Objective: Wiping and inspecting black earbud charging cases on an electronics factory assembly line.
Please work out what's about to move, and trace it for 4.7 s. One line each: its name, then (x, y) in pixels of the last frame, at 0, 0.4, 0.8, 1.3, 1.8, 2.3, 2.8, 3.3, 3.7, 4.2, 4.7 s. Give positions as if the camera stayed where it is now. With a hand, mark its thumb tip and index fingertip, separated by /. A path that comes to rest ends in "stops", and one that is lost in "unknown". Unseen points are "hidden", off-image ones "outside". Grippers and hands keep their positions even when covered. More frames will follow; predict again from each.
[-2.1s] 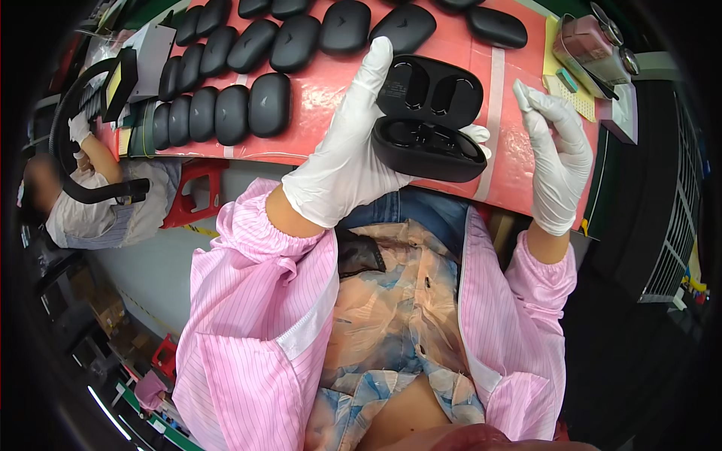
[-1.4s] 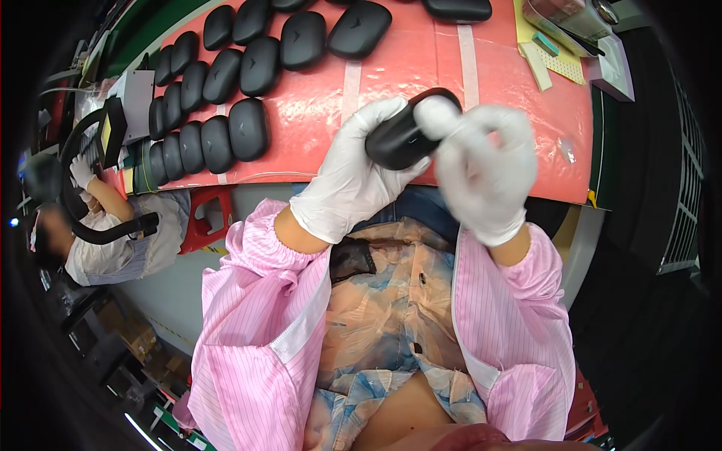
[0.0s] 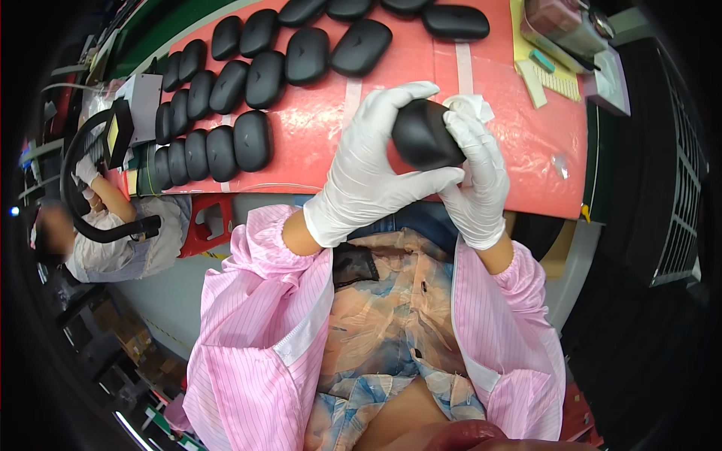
black earbud charging case: (428, 134) (472, 133) (570, 128) (567, 135) (582, 125) stops
black earbud charging case: hidden hidden hidden outside outside (439, 135) (466, 157) (361, 213) (230, 216) (190, 207) (203, 203)
small white wiping cloth: (472, 109) (472, 109) (472, 109) (472, 109) (472, 109) (472, 109) (472, 109) (472, 109) (443, 122) (454, 130) outside
left hand: (448, 175)/(429, 90) (419, 102)/(429, 108) outside outside outside (425, 176)/(423, 116) (447, 183)/(461, 141) (242, 188)/(414, 154) (204, 214)/(237, 190) (173, 214)/(186, 192) (144, 226)/(218, 141)
right hand: (431, 163)/(447, 113) (464, 165)/(479, 120) (585, 136)/(593, 127) (585, 151)/(588, 138) (568, 125)/(579, 100) (498, 142)/(479, 85) (588, 187)/(588, 181) (510, 138)/(517, 120) (470, 128)/(463, 112) (480, 137)/(473, 121) (597, 4)/outside

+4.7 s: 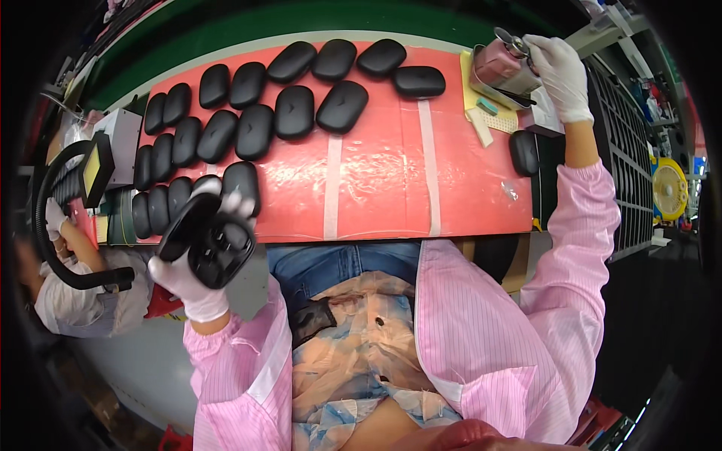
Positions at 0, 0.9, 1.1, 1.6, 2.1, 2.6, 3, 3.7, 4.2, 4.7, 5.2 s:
black earbud charging case: (211, 240) (330, 182) (346, 197) (360, 182) (372, 186) (373, 184) (376, 183) (394, 191) (397, 177) (412, 184) (407, 181)
small white wiping cloth: (528, 41) (360, 190) (381, 179) (413, 166) (392, 175) (411, 193) (420, 183) (442, 163) (422, 165) (447, 155) (434, 162)
left hand: (140, 263)/(213, 185) (263, 162)/(348, 117) (295, 170)/(368, 140) (319, 139)/(386, 125) (354, 155)/(397, 136) (348, 139)/(402, 140) (313, 121)/(389, 140) (360, 132)/(413, 161) (381, 155)/(404, 160) (408, 173)/(413, 162) (410, 191)/(411, 127)
right hand: (534, 46)/(530, 37) (392, 195)/(368, 190) (405, 186)/(382, 179) (429, 182)/(412, 175) (419, 177)/(396, 170) (433, 191)/(417, 190) (442, 187)/(425, 180) (455, 173)/(443, 162) (426, 183)/(424, 165) (451, 163)/(441, 146) (433, 186)/(430, 163)

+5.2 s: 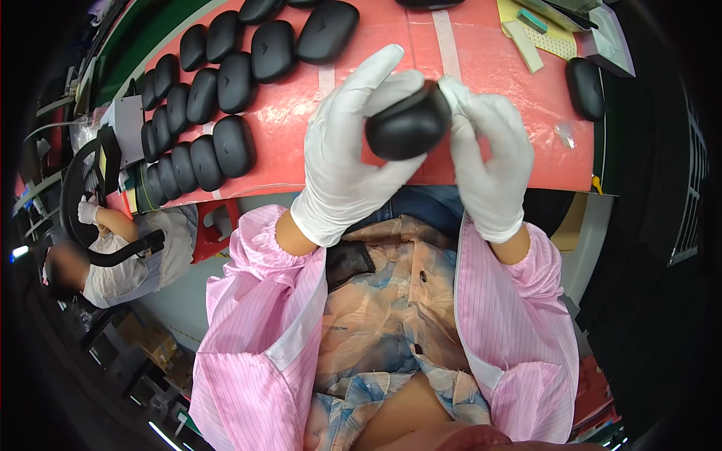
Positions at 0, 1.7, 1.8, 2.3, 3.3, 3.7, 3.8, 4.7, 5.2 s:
black earbud charging case: (407, 122) (390, 115) (390, 113) (396, 117) (398, 115) (499, 119) (587, 104) hidden hidden
small white wiping cloth: (451, 91) (430, 123) (389, 142) (448, 91) (458, 96) (478, 89) stops
left hand: (420, 133)/(394, 45) (400, 157)/(386, 74) (402, 157)/(388, 76) (408, 156)/(389, 73) (411, 157)/(386, 75) (451, 158)/(454, 95) (455, 140)/(455, 93) (439, 140)/(441, 118) (424, 156)/(441, 129)
right hand: (457, 123)/(449, 92) (456, 124)/(432, 109) (434, 134)/(405, 121) (471, 120)/(448, 94) (475, 113)/(462, 89) (502, 143)/(527, 103) (572, 121)/(592, 100) unknown

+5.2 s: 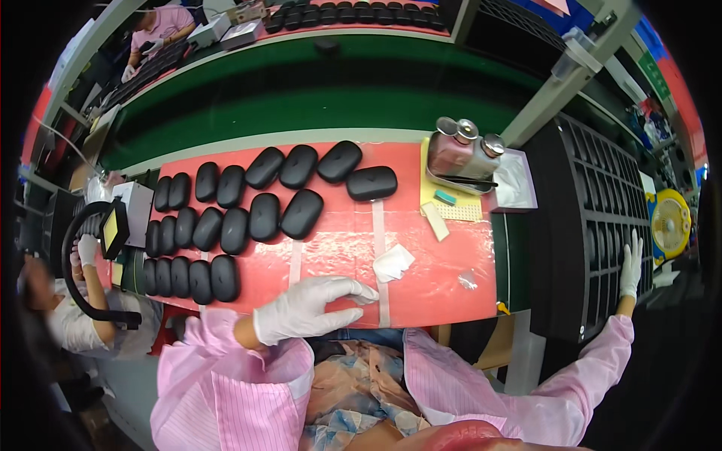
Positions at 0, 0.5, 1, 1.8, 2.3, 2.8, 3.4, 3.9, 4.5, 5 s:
black earbud charging case: (327, 46) hidden hidden (362, 256) (378, 268) (348, 306) (247, 353) (178, 311) (193, 338) (302, 257)
small white wiping cloth: (394, 264) (394, 264) (394, 264) (394, 264) (394, 264) (394, 264) (392, 261) (397, 265) (477, 125) (277, 304)
left hand: (356, 309)/(368, 292) (354, 66)/(356, 40) (318, 58)/(314, 45) (338, 294)/(341, 254) (354, 320)/(355, 274) (334, 291)/(361, 284) (187, 336)/(257, 331) (150, 310)/(163, 297) (149, 344)/(191, 303) (197, 280)/(280, 233)
right hand: (628, 246)/(638, 234) (523, 307)/(538, 283) (429, 296)/(439, 273) (345, 309)/(352, 266) (380, 308)/(387, 279) (480, 285)/(481, 281) (400, 265)/(399, 254) (412, 269)/(404, 258) (486, 127)/(485, 116) (332, 293)/(300, 292)

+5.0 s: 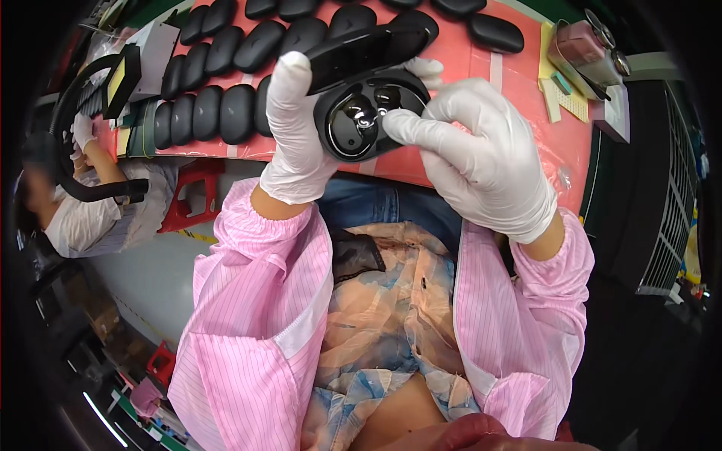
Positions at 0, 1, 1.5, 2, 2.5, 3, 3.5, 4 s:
black earbud charging case: (370, 101) (400, 129) (401, 122) (413, 122) (415, 118) (432, 124) (436, 139) (460, 119)
small white wiping cloth: (395, 124) (424, 118) (471, 108) (482, 128) (497, 124) (511, 114) (478, 111) (446, 126)
left hand: (265, 52)/(400, 36) (369, 76)/(429, 78) (344, 64)/(435, 64) (374, 54)/(449, 66) (354, 41)/(439, 75) (397, 63)/(444, 82) (420, 103)/(452, 115) (437, 139)/(455, 70)
right hand: (468, 129)/(431, 114) (455, 141)/(419, 128) (487, 126)/(476, 103) (478, 154)/(466, 131) (497, 142)/(495, 122) (510, 126)/(507, 108) (482, 133)/(474, 107) (466, 146)/(464, 117)

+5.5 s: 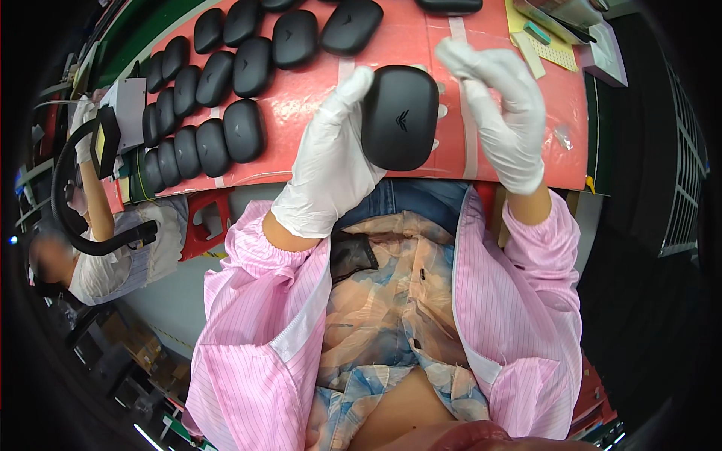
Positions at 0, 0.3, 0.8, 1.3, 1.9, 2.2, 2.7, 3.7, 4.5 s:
black earbud charging case: (399, 117) (390, 95) (396, 95) (394, 105) (418, 118) (419, 118) (413, 115) (412, 117) (395, 93)
small white wiping cloth: (451, 54) (383, 153) (403, 165) (468, 124) stops
cream rectangular eraser: (528, 54) (528, 54) (528, 54) (528, 54) (409, 102) (398, 113) (401, 106) (452, 109) (504, 60)
left hand: (349, 66)/(411, 75) (342, 65)/(393, 60) (334, 60)/(392, 46) (355, 58)/(414, 59) (393, 74)/(425, 84) (397, 74)/(428, 84) (382, 73)/(415, 80) (367, 62)/(431, 70) (341, 40)/(415, 32)
right hand: (468, 101)/(438, 73) (410, 158)/(381, 154) (432, 175)/(405, 165) (533, 73)/(540, 56) (429, 123)/(422, 111) (418, 125)/(413, 110) (418, 121)/(415, 113) (465, 134)/(455, 124) (489, 130)/(479, 112)

